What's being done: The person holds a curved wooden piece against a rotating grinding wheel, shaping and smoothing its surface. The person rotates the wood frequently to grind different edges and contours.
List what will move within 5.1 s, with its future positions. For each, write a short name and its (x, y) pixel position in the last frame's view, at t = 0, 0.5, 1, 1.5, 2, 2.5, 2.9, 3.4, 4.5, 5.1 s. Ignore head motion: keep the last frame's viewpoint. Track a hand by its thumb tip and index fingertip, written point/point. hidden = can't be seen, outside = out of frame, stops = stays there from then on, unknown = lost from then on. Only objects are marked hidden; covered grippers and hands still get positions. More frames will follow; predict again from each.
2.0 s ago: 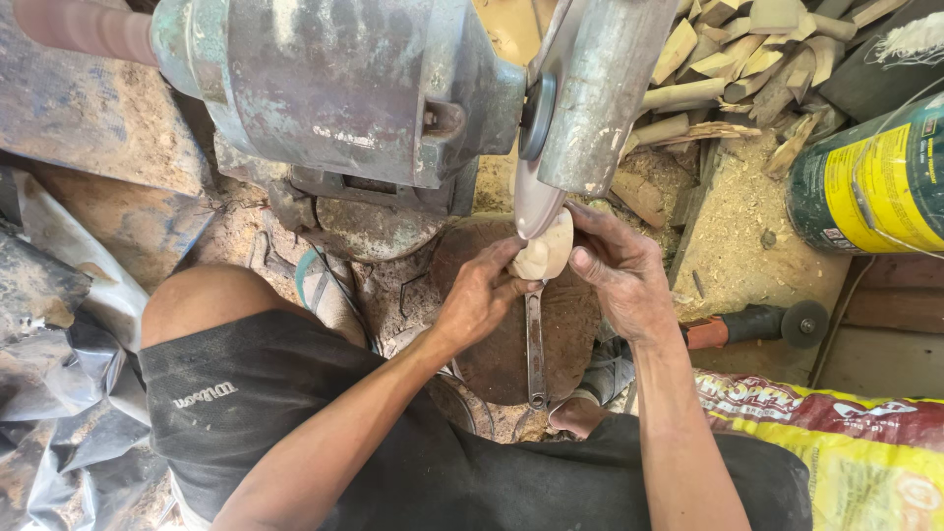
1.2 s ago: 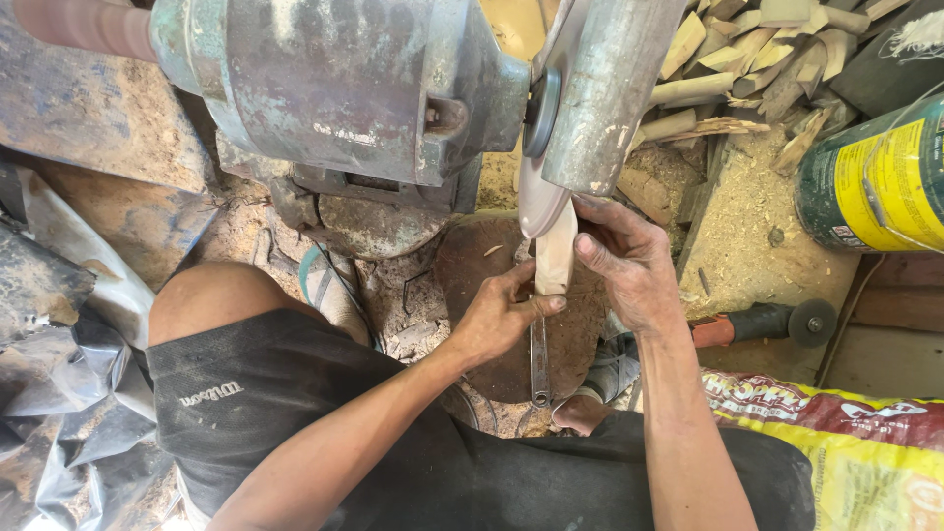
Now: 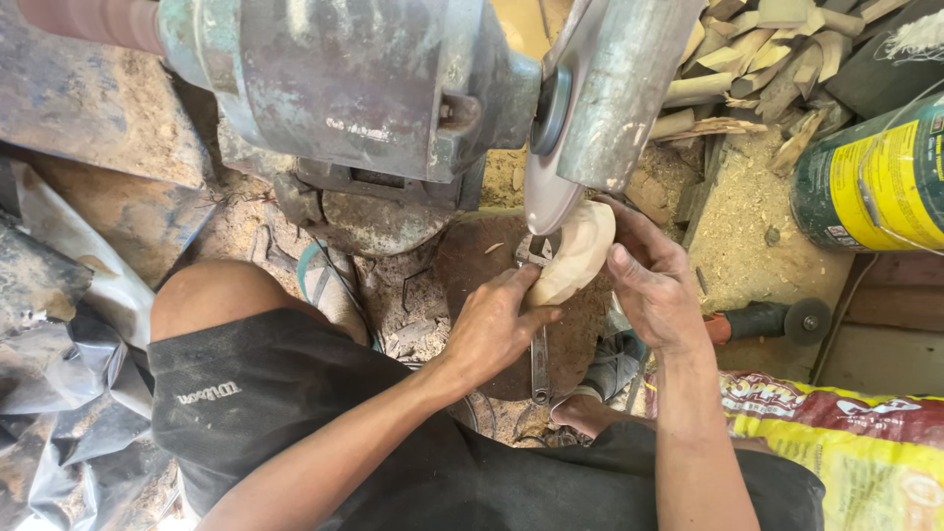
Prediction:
curved pale wooden piece: (578, 252) (580, 255) (566, 248) (558, 243) (562, 248) (571, 267) (571, 268) (582, 259) (556, 247) (565, 223)
left hand: (560, 311)/(544, 274) (531, 284)/(526, 247) (519, 264)/(520, 227) (534, 275)/(534, 239) (562, 313)/(547, 270) (583, 317)/(584, 293) (579, 304)/(587, 293) (580, 323)/(573, 291) (559, 290)/(578, 263) (561, 243)/(574, 228)
right hand: (613, 250)/(602, 203) (613, 282)/(608, 214) (593, 274)/(593, 206) (585, 259)/(582, 201) (591, 244)/(585, 203) (594, 229)/(591, 193) (595, 218)/(592, 184) (600, 275)/(600, 194) (577, 192)/(574, 170) (598, 141)/(579, 140)

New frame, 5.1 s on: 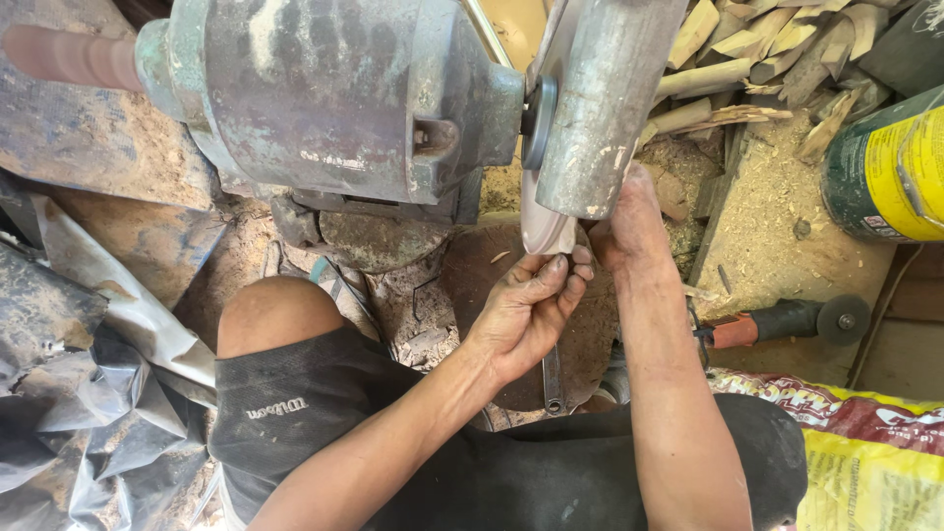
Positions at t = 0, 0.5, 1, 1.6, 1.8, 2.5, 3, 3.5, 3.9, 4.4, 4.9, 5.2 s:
curved pale wooden piece: (562, 239) (567, 233) (565, 238) (567, 232) (565, 236) (553, 262) (558, 279) (599, 314) (553, 350) (582, 313) (558, 294) (550, 287)
left hand: (558, 262)/(572, 245) (561, 252)/(575, 240) (560, 261)/(578, 247) (564, 253)/(577, 243) (565, 262)/(579, 248) (544, 299)/(567, 296) (564, 361)/(570, 347) (543, 377)/(539, 320) (532, 347)/(534, 317) (577, 401)/(554, 325) (564, 379)/(559, 324) (561, 366)/(557, 314)
right hand: (593, 151)/(574, 149) (594, 160)/(588, 135) (596, 166)/(604, 133) (593, 166)/(592, 125) (593, 166)/(601, 133) (569, 220)/(588, 159) (567, 282)/(580, 203) (625, 344)/(637, 246) (590, 390)/(588, 294) (593, 344)/(611, 240) (573, 311)/(582, 217) (561, 286)/(565, 203)

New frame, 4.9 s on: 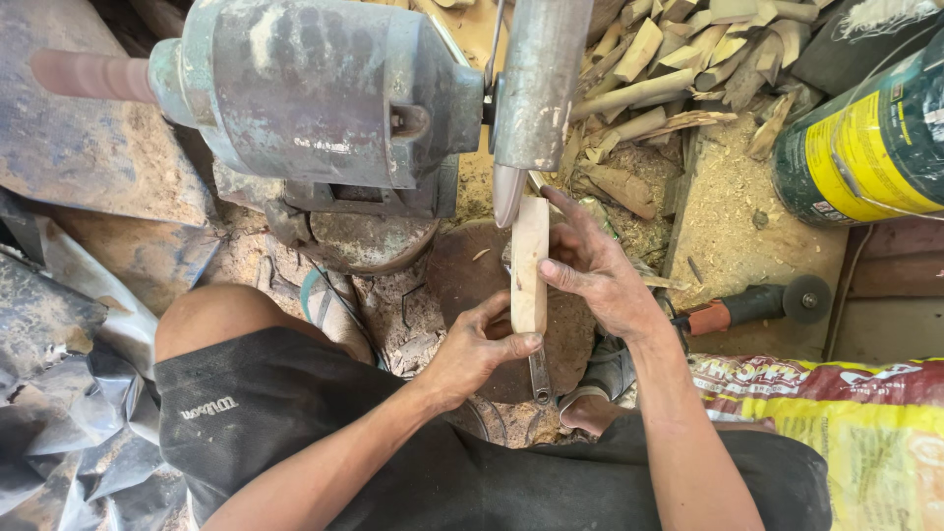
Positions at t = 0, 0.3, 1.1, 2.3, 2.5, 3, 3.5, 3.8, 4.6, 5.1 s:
curved pale wooden piece: (529, 264) (522, 258) (528, 235) (544, 242) (536, 243) (533, 244) (532, 257) (531, 250) (535, 233) (535, 255)
left hand: (539, 343)/(535, 300) (535, 328)/(532, 289) (540, 271)/(536, 250) (557, 304)/(548, 266) (554, 297)/(548, 262) (554, 286)/(549, 251) (554, 321)/(549, 280) (550, 297)/(545, 263) (546, 254)/(550, 242) (556, 308)/(551, 271)
right hand: (540, 269)/(546, 193) (528, 249)/(531, 182) (541, 182)/(543, 138) (561, 184)/(548, 168) (555, 183)/(547, 162) (548, 179)/(532, 181) (545, 191)/(530, 171) (544, 178)/(528, 178) (545, 156)/(536, 156) (546, 180)/(527, 183)

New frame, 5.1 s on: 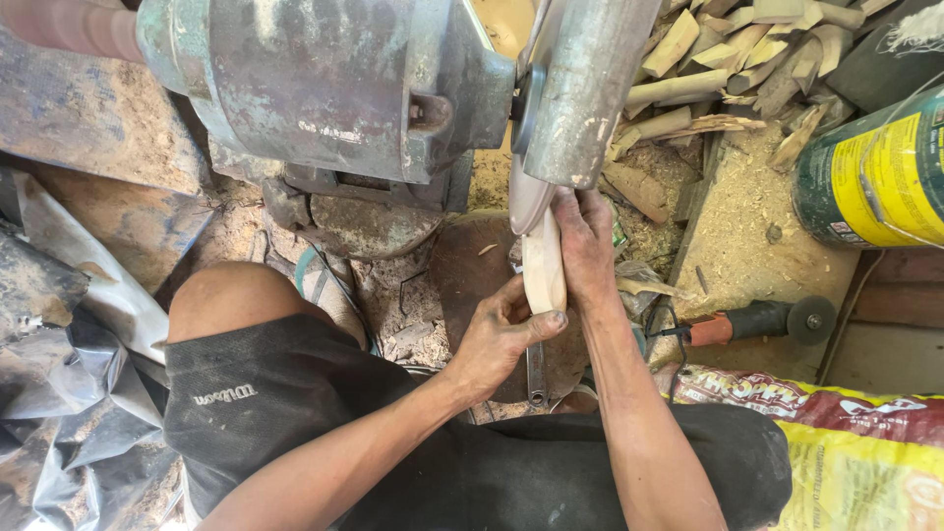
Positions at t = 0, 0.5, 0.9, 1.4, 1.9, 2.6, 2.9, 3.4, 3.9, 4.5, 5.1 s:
curved pale wooden piece: (543, 263) (541, 265) (545, 239) (567, 245) (558, 257) (547, 238) (548, 235) (565, 279) (547, 267) (547, 244) (549, 239)
left hand: (561, 321)/(557, 279) (558, 325)/(556, 286) (557, 271)/(557, 248) (585, 290)/(562, 263) (577, 323)/(565, 284) (563, 267)/(557, 241) (562, 254)/(557, 241) (523, 287)/(533, 224) (533, 281)/(527, 225) (545, 273)/(520, 217) (555, 267)/(535, 238)
right hand: (560, 185)/(539, 186) (559, 195)/(539, 186) (569, 160)/(553, 163) (585, 169)/(554, 179) (576, 197)/(551, 200) (560, 171)/(540, 177) (557, 169)/(539, 173) (574, 238)/(556, 237) (579, 259)/(557, 240) (573, 238)/(562, 209) (574, 236)/(565, 208)

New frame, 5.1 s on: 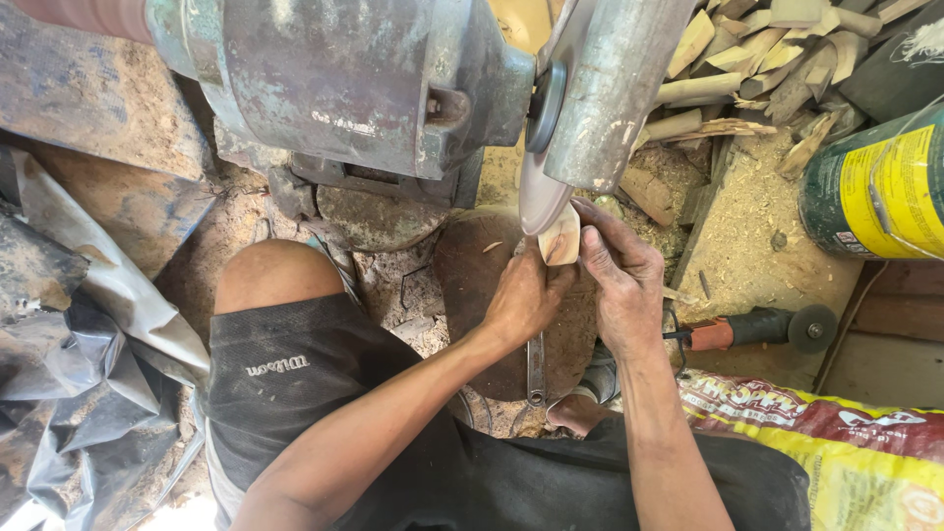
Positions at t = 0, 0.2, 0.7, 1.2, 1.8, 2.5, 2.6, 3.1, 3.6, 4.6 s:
curved pale wooden piece: (559, 237) (560, 241) (557, 244) (549, 256) (546, 264) (560, 251) (558, 251) (564, 245) (562, 239) (568, 244)
left hand: (563, 267)/(543, 236) (567, 273)/(544, 244) (566, 291)/(545, 275) (555, 303)/(541, 295) (554, 308)/(548, 312) (553, 300)/(533, 266) (557, 298)/(532, 262) (574, 271)/(546, 237) (583, 262)/(564, 235) (592, 261)/(571, 238)
right hand: (587, 237)/(578, 207) (586, 236)/(579, 207) (583, 235)/(579, 206) (580, 236)/(578, 213) (579, 232)/(573, 229) (586, 265)/(583, 223) (582, 263)/(578, 222) (588, 265)/(579, 218) (584, 248)/(575, 210) (592, 248)/(581, 208)

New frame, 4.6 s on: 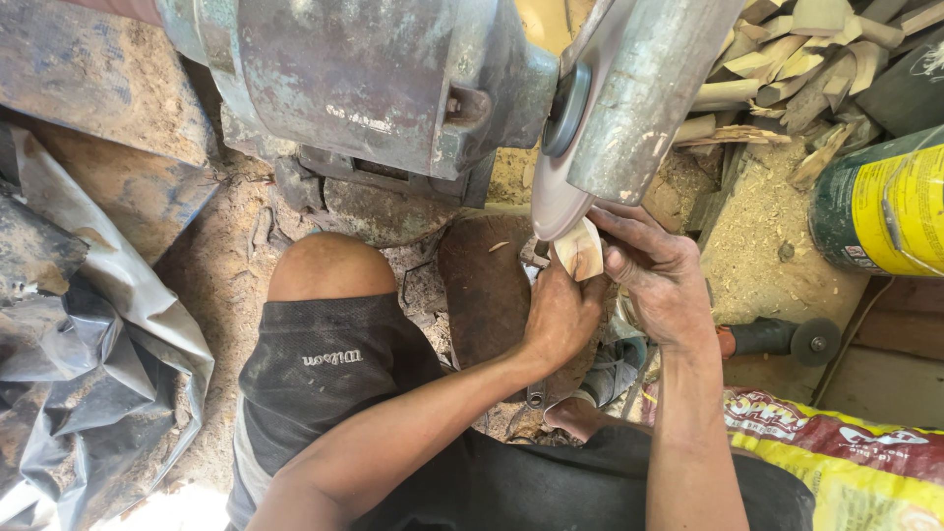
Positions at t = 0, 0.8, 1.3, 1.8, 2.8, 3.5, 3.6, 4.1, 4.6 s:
curved pale wooden piece: (578, 251) (575, 258) (560, 270) (547, 268) (585, 248) (578, 245) (578, 245) (574, 246) (572, 270)
left hand: (601, 268)/(581, 243) (590, 310)/(560, 300) (565, 323)/(544, 307) (535, 311)/(517, 310) (576, 275)/(551, 226) (600, 261)/(579, 232) (599, 262)/(580, 235) (586, 280)/(564, 247) (570, 318)/(571, 301)
right hand: (605, 258)/(595, 215) (601, 242)/(595, 203) (598, 240)/(602, 204) (595, 239)/(598, 211) (622, 257)/(605, 220) (609, 247)/(593, 214) (607, 245)/(591, 212) (601, 239)/(593, 205) (592, 273)/(598, 212)

